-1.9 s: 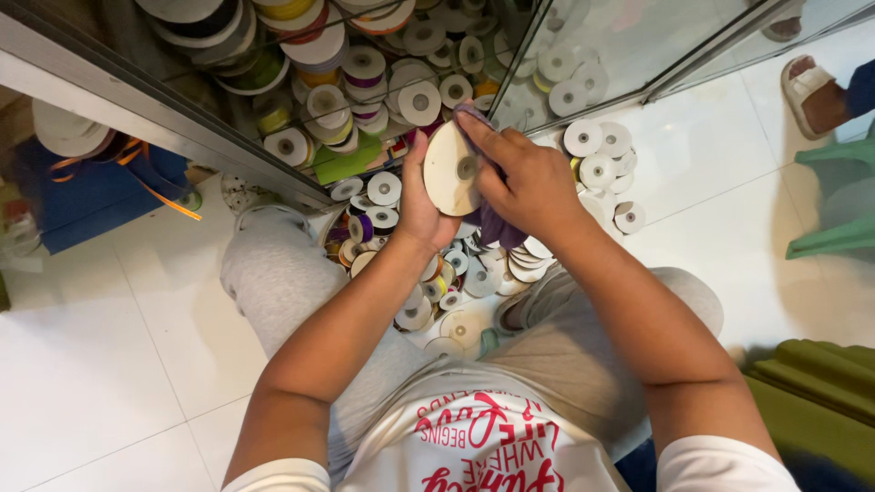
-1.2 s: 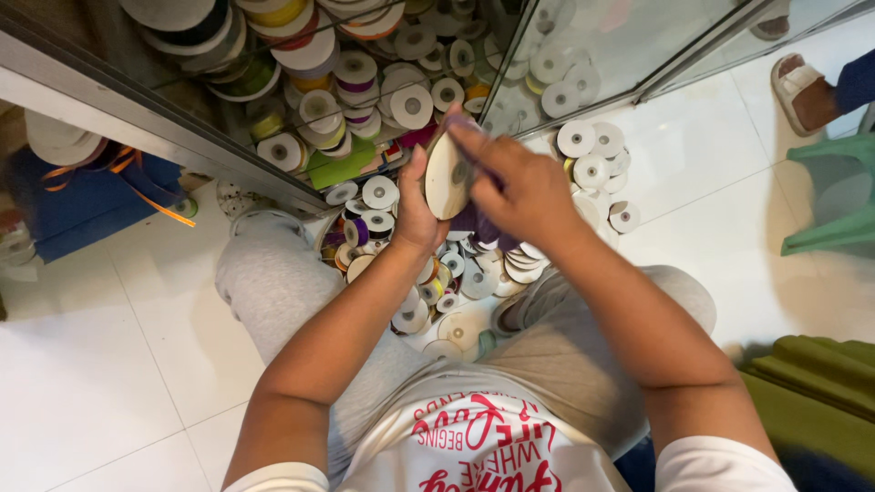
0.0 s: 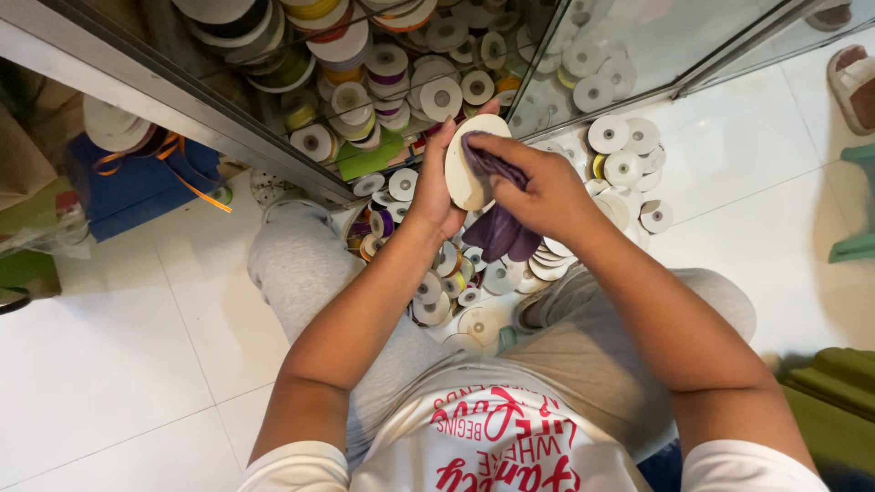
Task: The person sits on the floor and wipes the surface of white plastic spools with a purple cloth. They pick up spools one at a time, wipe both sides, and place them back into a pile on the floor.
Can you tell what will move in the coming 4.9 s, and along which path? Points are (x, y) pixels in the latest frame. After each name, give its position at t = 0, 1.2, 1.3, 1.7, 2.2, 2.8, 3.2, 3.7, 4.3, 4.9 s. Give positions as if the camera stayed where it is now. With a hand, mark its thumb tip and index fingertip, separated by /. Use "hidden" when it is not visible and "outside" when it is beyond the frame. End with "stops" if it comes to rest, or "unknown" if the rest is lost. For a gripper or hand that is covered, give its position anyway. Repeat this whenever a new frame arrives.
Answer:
purple cloth: (502, 216) (494, 227) (489, 234) (507, 247) (495, 167) (525, 192) (525, 182) (521, 194) (499, 237) (495, 245)
white spool with green ribbon: (477, 161) (460, 147) (455, 143) (449, 142) (474, 162) (439, 126) (488, 135) (480, 157) stops
left hand: (453, 126)/(492, 116) (418, 121)/(460, 96) (413, 120)/(457, 97) (400, 120)/(457, 97) (435, 130)/(478, 107) (379, 111)/(421, 87) (452, 133)/(443, 96) (436, 135)/(494, 119) (428, 118)/(488, 111) (433, 111)/(496, 111)
right hand: (492, 198)/(466, 156) (481, 196)/(460, 153) (481, 205)/(455, 167) (489, 207)/(459, 174) (491, 185)/(476, 132) (517, 158)/(515, 105) (519, 152)/(549, 82) (514, 169)/(519, 109) (489, 195)/(461, 165) (485, 206)/(452, 174)

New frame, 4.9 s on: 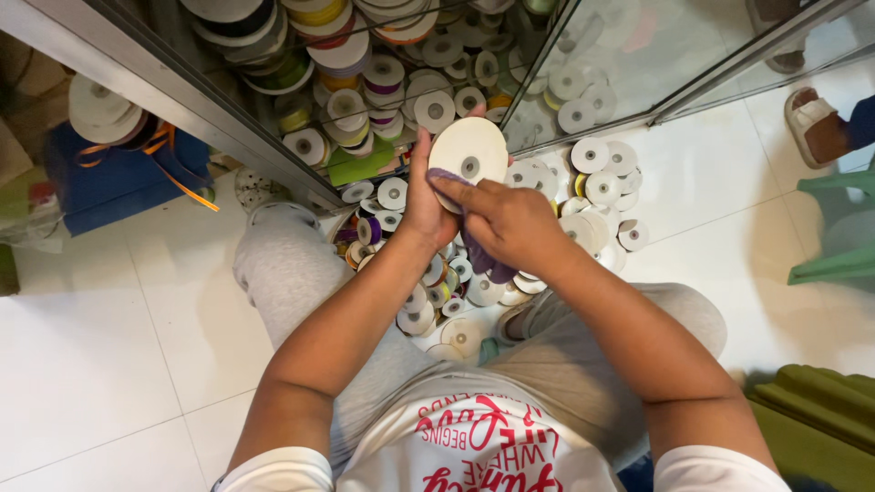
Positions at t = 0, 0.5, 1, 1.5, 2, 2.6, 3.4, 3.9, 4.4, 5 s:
purple cloth: (484, 253) (488, 232) (482, 245) (493, 219) (473, 220) (533, 186) (498, 199) (498, 234) (498, 228) (493, 244)
white spool with green ribbon: (468, 164) (474, 164) (468, 163) (466, 163) (476, 168) (484, 192) (461, 161) stops
left hand: (428, 120)/(489, 123) (442, 121)/(489, 131) (433, 119)/(492, 127) (426, 120)/(478, 118) (439, 125)/(493, 131) (463, 138)/(512, 166) (409, 131)/(470, 116) (420, 125)/(476, 119) (421, 117)/(478, 119) (427, 125)/(485, 119)
right hand: (475, 215)/(444, 183) (485, 202)/(456, 162) (476, 217)/(450, 180) (488, 188)/(470, 150) (472, 201)/(463, 175) (509, 181)/(517, 111) (487, 166)/(505, 111) (485, 199)/(459, 167) (492, 194)/(463, 162) (480, 206)/(452, 170)

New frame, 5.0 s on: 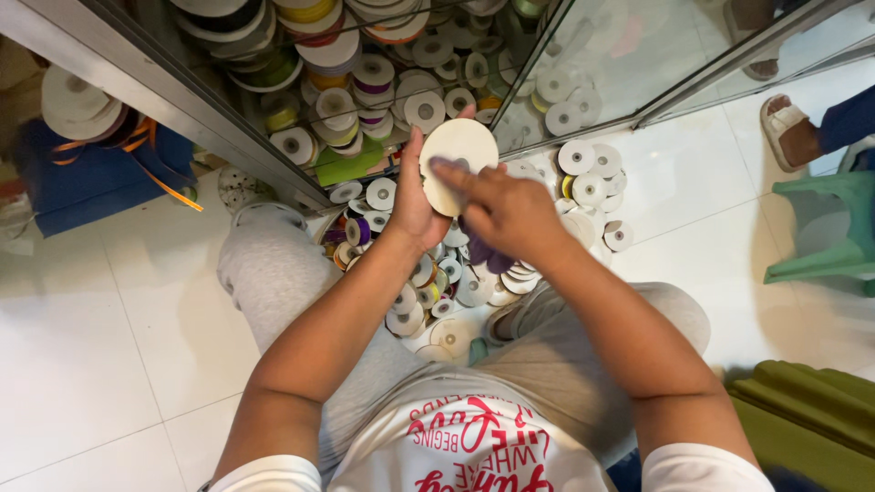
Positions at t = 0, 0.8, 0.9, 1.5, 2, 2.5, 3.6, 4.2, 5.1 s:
purple cloth: (485, 246) (472, 245) (479, 242) (480, 225) (488, 212) (470, 232) (488, 224) (526, 189) (505, 187)
white spool with green ribbon: (458, 165) (467, 166) (471, 166) (473, 168) (472, 175) (473, 171) (465, 167) (486, 191) (447, 153)
left hand: (420, 127)/(477, 121) (428, 115)/(493, 145) (434, 114)/(493, 144) (433, 117)/(497, 151) (441, 132)/(497, 138) (437, 131)/(496, 137) (424, 127)/(481, 125) (461, 146)/(509, 165) (380, 131)/(443, 106)
right hand: (472, 208)/(444, 172) (465, 217)/(437, 178) (470, 211)/(443, 169) (472, 209)/(447, 169) (481, 197)/(468, 143) (464, 210)/(450, 163) (476, 203)/(459, 158) (508, 180)/(510, 126) (488, 176)/(497, 122)

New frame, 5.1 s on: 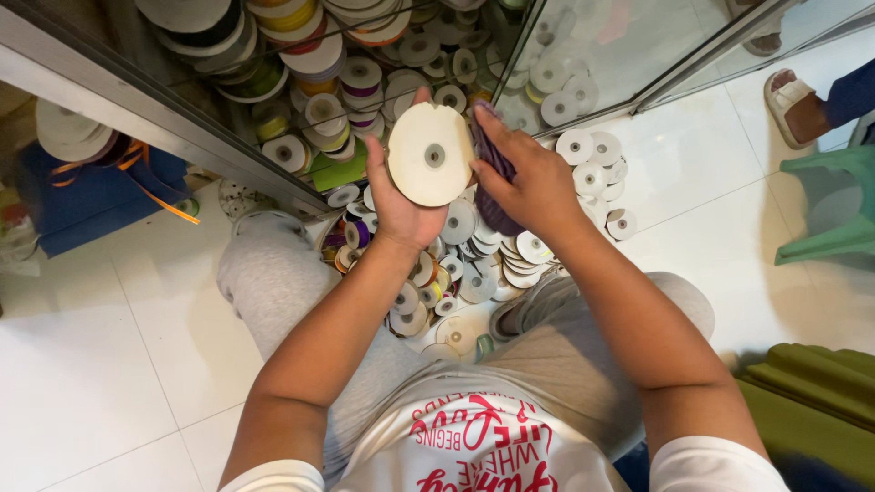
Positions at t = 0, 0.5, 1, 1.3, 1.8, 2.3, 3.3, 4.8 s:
purple cloth: (494, 184) (473, 248) (480, 238) (482, 231) (483, 197) (467, 221) (456, 250) (512, 181)
white spool with green ribbon: (432, 154) (440, 162) (449, 167) (449, 167) (436, 160) (448, 167) (450, 169) (473, 157)
left hand: (363, 136)/(425, 107) (399, 134)/(454, 123) (409, 138)/(460, 121) (409, 137)/(460, 120) (393, 130)/(442, 116) (402, 128)/(465, 120) (420, 127)/(468, 137) (483, 194)/(481, 181)
right hand: (477, 174)/(482, 120) (460, 217)/(429, 188) (467, 207)/(439, 171) (470, 209)/(441, 171) (478, 191)/(459, 148) (464, 211)/(431, 180) (446, 226)/(418, 187) (517, 172)/(497, 128)

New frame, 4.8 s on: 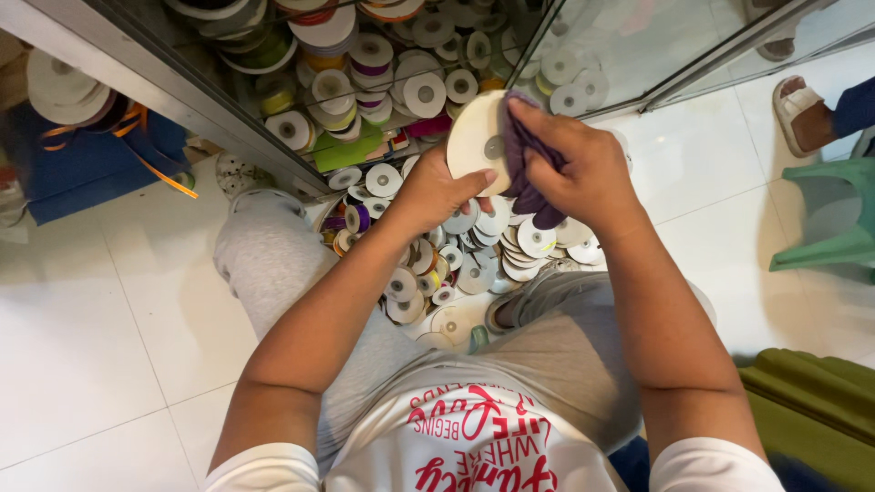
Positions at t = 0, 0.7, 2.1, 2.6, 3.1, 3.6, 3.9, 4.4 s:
purple cloth: (529, 171) (499, 189) (533, 177) (500, 197) (485, 210) (487, 190) (490, 191) (475, 192)
white spool with green ribbon: (488, 145) (490, 153) (486, 172) (466, 137) (462, 142) (453, 143) (456, 143) (464, 139)
left hand: (497, 184)/(495, 169) (487, 179)/(491, 152) (453, 147)/(498, 156) (424, 156)/(459, 128) (420, 147)/(453, 116) (429, 158)/(444, 108) (436, 161)/(450, 107) (420, 148)/(453, 123)
right hand: (534, 163)/(518, 115) (508, 176)/(485, 132) (525, 164)/(522, 111) (495, 173)/(489, 113) (478, 177)/(472, 117) (479, 171)/(473, 109) (480, 175)/(473, 111) (472, 182)/(455, 126)

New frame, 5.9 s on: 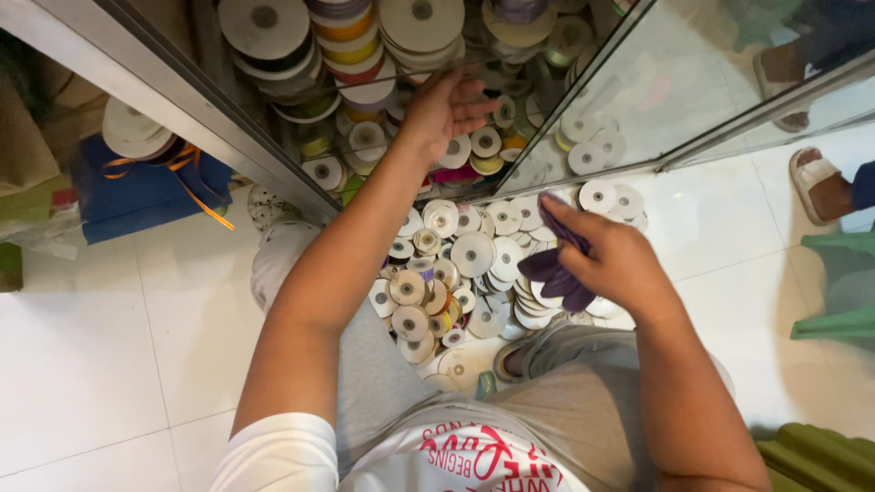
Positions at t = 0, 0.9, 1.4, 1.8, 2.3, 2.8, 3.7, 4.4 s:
purple cloth: (561, 262) (657, 262) (677, 261) (677, 261) (682, 255) (682, 261) (621, 228) (478, 263)
white ribbon spool: (503, 258) (503, 258) (503, 258) (503, 258) (503, 258) (509, 262) (539, 218) (468, 175)
left hand: (461, 72)/(476, 66) (505, 271)/(514, 257) (535, 297)/(571, 292) (551, 313)/(573, 288) (528, 289)/(534, 284) (511, 303)/(532, 262) (530, 192)/(560, 209) (428, 152)/(471, 140)
right hand: (575, 259)/(549, 204) (676, 254)/(672, 200) (691, 263)/(696, 215) (687, 264)/(688, 216) (696, 246)/(701, 194) (691, 260)/(693, 214) (648, 226)/(642, 167) (486, 231)/(462, 189)

